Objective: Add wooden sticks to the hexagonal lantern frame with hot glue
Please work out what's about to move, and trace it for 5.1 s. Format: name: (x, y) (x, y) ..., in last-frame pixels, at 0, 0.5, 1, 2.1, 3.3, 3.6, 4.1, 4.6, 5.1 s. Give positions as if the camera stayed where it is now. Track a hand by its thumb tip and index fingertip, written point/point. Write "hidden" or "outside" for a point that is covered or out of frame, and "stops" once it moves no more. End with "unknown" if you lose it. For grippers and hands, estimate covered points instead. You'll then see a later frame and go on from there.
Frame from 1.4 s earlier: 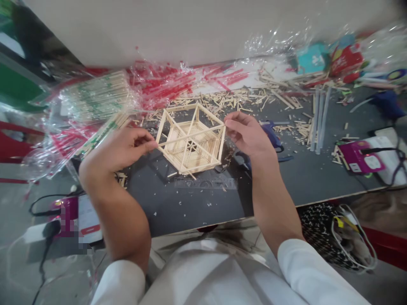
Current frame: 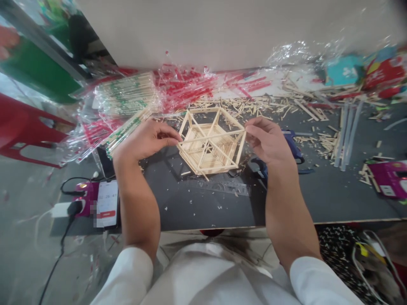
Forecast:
long wooden stick: (212, 137) (213, 136) (215, 136) (222, 132) (153, 95) (153, 96) (158, 96) (159, 97) (162, 97)
blue hot glue gun: (292, 144) (292, 144) (292, 144) (284, 139) (214, 115) (209, 120) (207, 121) (218, 119) (232, 118)
left hand: (179, 141)/(180, 143) (179, 140)/(181, 145) (183, 137)/(188, 142) (199, 137)/(202, 137) (134, 119)/(140, 115) (134, 119)/(140, 115) (137, 119)/(143, 114) (138, 118)/(144, 113) (141, 117)/(145, 113)
right hand: (243, 128)/(250, 128) (243, 127)/(249, 128) (242, 126)/(249, 128) (275, 140)/(293, 136) (216, 130)/(220, 118) (214, 135)/(214, 121) (218, 134)/(211, 118) (227, 133)/(221, 117) (241, 132)/(236, 119)

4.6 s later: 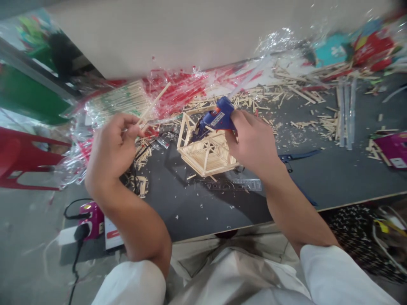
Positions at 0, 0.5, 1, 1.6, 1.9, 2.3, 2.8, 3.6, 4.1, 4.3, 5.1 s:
long wooden stick: (153, 103) (156, 104) (157, 104) (162, 105) (162, 107) (167, 105) (165, 106) (165, 108) (164, 108) (165, 107) (168, 109)
blue hot glue gun: (218, 117) (234, 114) (250, 110) (274, 103) (268, 105) (259, 109) (269, 107) (293, 102) (309, 99) (316, 96) (340, 87)
left hand: (134, 129)/(139, 123) (137, 128)/(141, 123) (139, 127)/(141, 124) (143, 127)/(144, 124) (146, 128)/(146, 124) (146, 127)/(149, 123) (147, 127)/(149, 124) stops
right hand: (229, 130)/(220, 115) (243, 127)/(235, 114) (255, 126)/(248, 113) (245, 126)/(263, 113) (250, 123)/(257, 113) (250, 126)/(253, 116) (257, 126)/(258, 114) (272, 121)/(273, 108) (281, 119)/(282, 108) (285, 117)/(285, 108) (298, 116)/(295, 113)

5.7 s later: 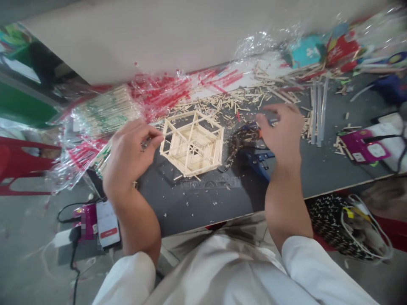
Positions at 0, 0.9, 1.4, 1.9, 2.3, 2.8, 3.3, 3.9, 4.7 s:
long wooden stick: (181, 129) (189, 141) (188, 145) (188, 145) (196, 141) (195, 140) (195, 141) (192, 142) (192, 143)
left hand: (161, 136)/(161, 141) (183, 140)/(183, 144) (158, 140)/(159, 142) (165, 148)/(162, 146) (166, 150)/(161, 147) (166, 150)/(162, 146) (167, 149)/(163, 146) (167, 144)/(167, 149) (182, 145)/(183, 143)
right hand: (258, 118)/(260, 112) (195, 136)/(193, 144) (194, 140)/(194, 147) (194, 141)/(194, 146) (227, 124)/(225, 126) (221, 129)/(226, 131) (222, 126)/(226, 132) (215, 127)/(214, 130) (204, 138)/(195, 141)

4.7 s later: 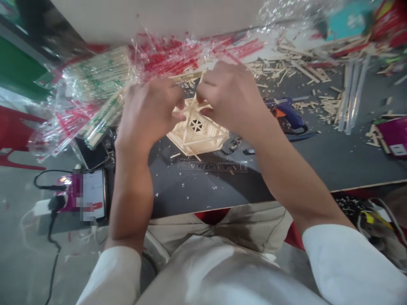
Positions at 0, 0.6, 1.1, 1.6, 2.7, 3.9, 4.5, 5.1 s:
left hand: (181, 110)/(182, 109) (179, 108)/(179, 113) (182, 108)/(182, 112) (172, 113)/(177, 123) (174, 114)/(179, 128) (156, 124)/(156, 122) (155, 122)/(155, 123) (156, 125)/(157, 126)
right hand: (208, 103)/(197, 108) (199, 98)/(197, 112) (201, 99)/(197, 112) (200, 98)/(198, 112) (199, 98)/(198, 111) (238, 94)/(236, 97) (235, 95)/(234, 100) (232, 101)/(234, 104)

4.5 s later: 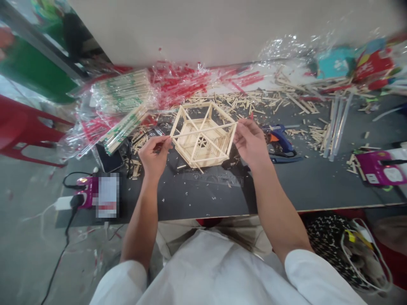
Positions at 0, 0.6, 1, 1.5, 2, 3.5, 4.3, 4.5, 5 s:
short wooden stick: (201, 170) (201, 170) (201, 170) (201, 170) (201, 170) (201, 170) (201, 170) (205, 175) (214, 181)
left hand: (170, 139)/(169, 139) (170, 142)/(170, 141) (167, 143)/(171, 140) (171, 143)/(173, 141) (160, 147)/(165, 150) (196, 183)/(201, 180) (198, 185)/(204, 184) (198, 186)/(205, 185) (202, 187)/(206, 183)
right hand: (237, 125)/(237, 125) (234, 128)/(236, 129) (234, 134)/(234, 136) (230, 138)/(230, 139) (235, 135)/(235, 137) (230, 159)/(233, 156) (230, 171)/(230, 169) (205, 177)/(204, 171) (220, 193)/(220, 189)

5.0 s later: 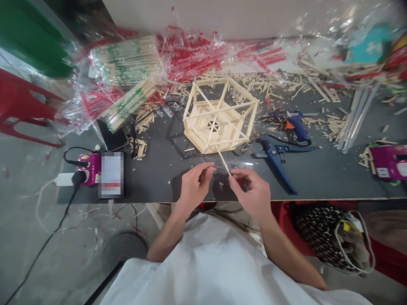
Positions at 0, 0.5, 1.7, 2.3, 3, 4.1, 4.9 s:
short wooden stick: (225, 164) (203, 150) (212, 136) (212, 135) (211, 134) (216, 123) (214, 124)
left hand: (212, 169)/(215, 166) (207, 154)/(208, 157) (210, 148)/(207, 144) (208, 143)/(208, 167) (206, 147)/(206, 160) (204, 149)/(209, 131) (205, 148)/(206, 126)
right hand: (230, 177)/(230, 173) (230, 177)/(228, 179) (209, 122)/(214, 125) (208, 121)/(213, 124) (204, 121)/(219, 126) (219, 116)/(222, 121) (217, 118)/(219, 122)

